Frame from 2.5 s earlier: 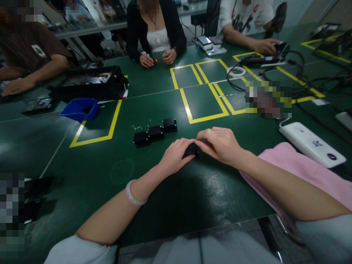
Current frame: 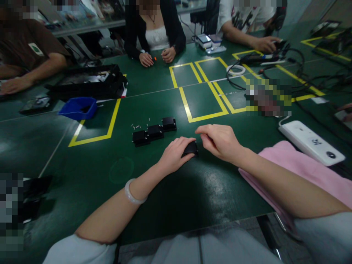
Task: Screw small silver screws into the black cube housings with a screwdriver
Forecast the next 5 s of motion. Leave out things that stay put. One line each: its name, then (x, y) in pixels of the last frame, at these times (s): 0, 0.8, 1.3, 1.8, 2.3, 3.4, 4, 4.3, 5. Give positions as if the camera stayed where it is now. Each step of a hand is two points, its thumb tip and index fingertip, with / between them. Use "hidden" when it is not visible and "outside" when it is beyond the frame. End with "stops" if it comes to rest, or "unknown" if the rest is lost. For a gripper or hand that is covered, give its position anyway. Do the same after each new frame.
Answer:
black cube housing: (190, 148) (190, 148) (190, 149) (189, 145) (189, 136) stops
left hand: (194, 154)/(196, 142) (194, 154)/(195, 142) (194, 154)/(195, 141) (193, 150)/(194, 138) (193, 142)/(194, 132) stops
right hand: (202, 135)/(195, 135) (200, 135)/(195, 132) (194, 141)/(196, 141) (195, 136)/(195, 137) (192, 113)/(196, 121) (199, 108)/(197, 128) (197, 109)/(192, 120) (196, 115)/(197, 120) (199, 118)/(194, 116)

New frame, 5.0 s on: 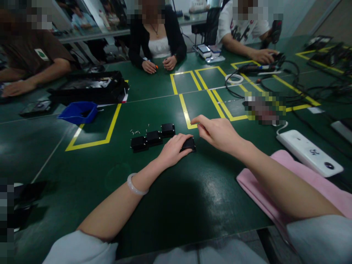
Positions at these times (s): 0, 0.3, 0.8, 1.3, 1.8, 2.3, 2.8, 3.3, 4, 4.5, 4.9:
right hand: (198, 126)/(193, 124) (196, 129)/(194, 129) (195, 130)/(194, 129) (193, 132)/(195, 131) (194, 131)/(194, 129) (195, 130)/(194, 129) (196, 130)/(194, 128) (195, 130)/(194, 129) (196, 132)/(192, 128) (196, 133)/(193, 129) (196, 131)/(194, 130)

